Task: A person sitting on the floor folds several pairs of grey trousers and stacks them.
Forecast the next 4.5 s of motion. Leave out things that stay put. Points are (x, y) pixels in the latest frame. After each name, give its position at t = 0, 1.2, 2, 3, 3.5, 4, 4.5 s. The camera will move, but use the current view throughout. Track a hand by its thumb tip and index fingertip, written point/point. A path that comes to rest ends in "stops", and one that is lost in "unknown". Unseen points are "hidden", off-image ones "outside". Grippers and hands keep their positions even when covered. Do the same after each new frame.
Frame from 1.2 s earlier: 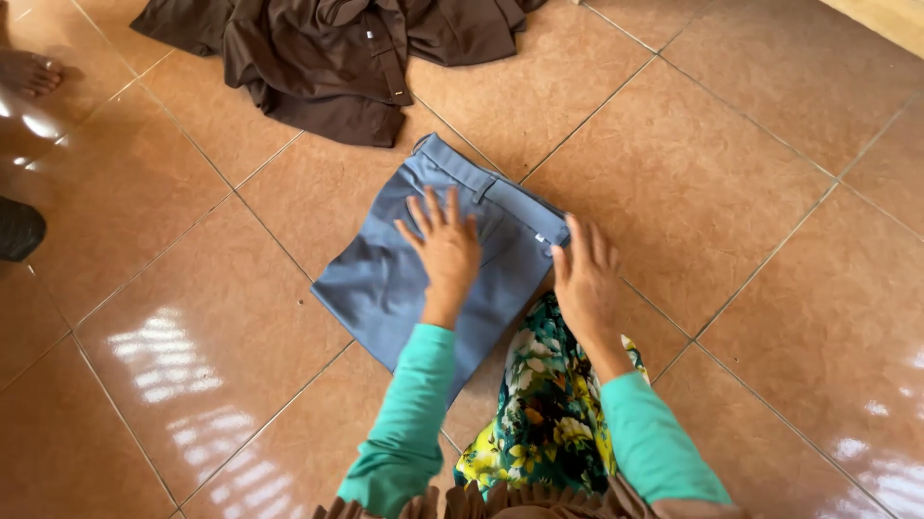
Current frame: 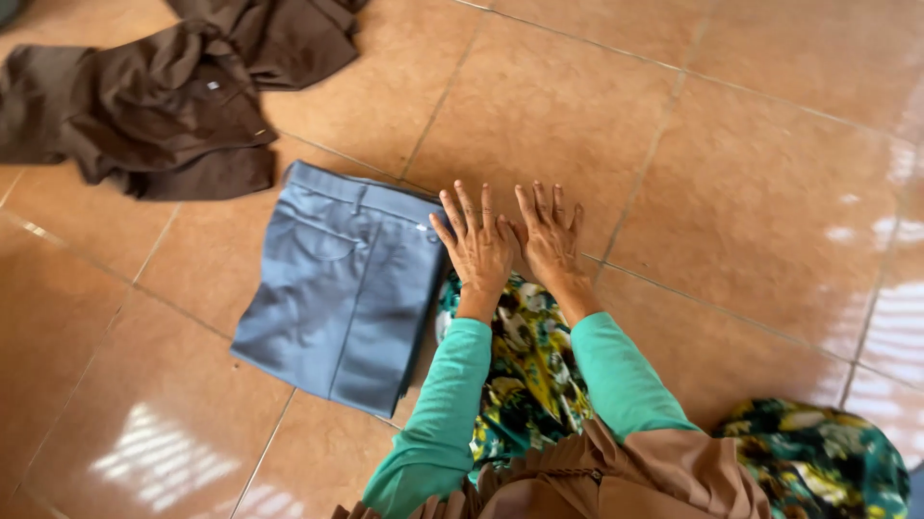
left hand: (497, 218)/(482, 185) (751, 312)/(755, 277) outside outside outside outside outside
right hand: (510, 224)/(517, 188) (780, 324)/(813, 305) outside outside outside outside outside

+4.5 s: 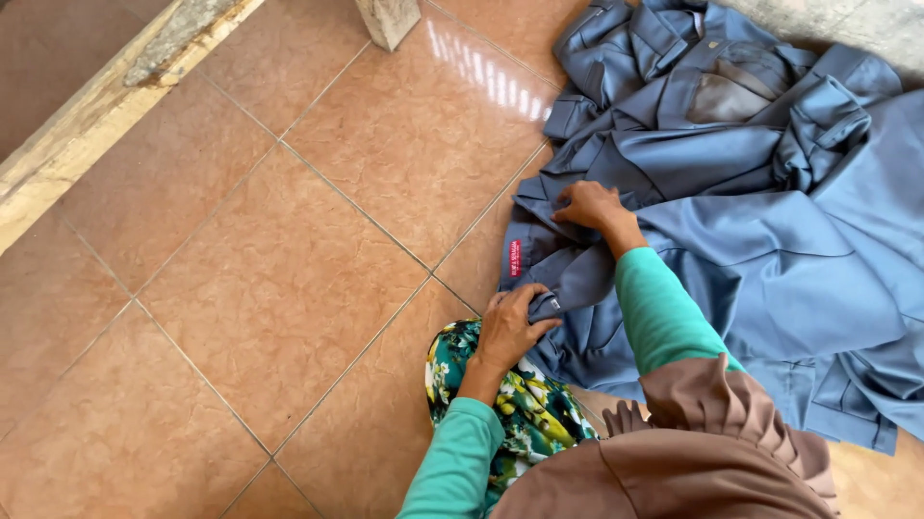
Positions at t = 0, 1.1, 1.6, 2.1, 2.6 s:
grey-blue trousers with red waistband label: (729, 281) (726, 275) (742, 269) (748, 263) (660, 216)
left hand: (556, 321)/(544, 291) (495, 265)/(499, 237) (528, 253)/(523, 244) (501, 236)/(494, 232) (451, 152)/(467, 126)
right hand: (552, 215)/(558, 199) (553, 244)/(557, 238) (571, 247)/(572, 231) (597, 259)/(606, 240) (628, 103)/(638, 107)

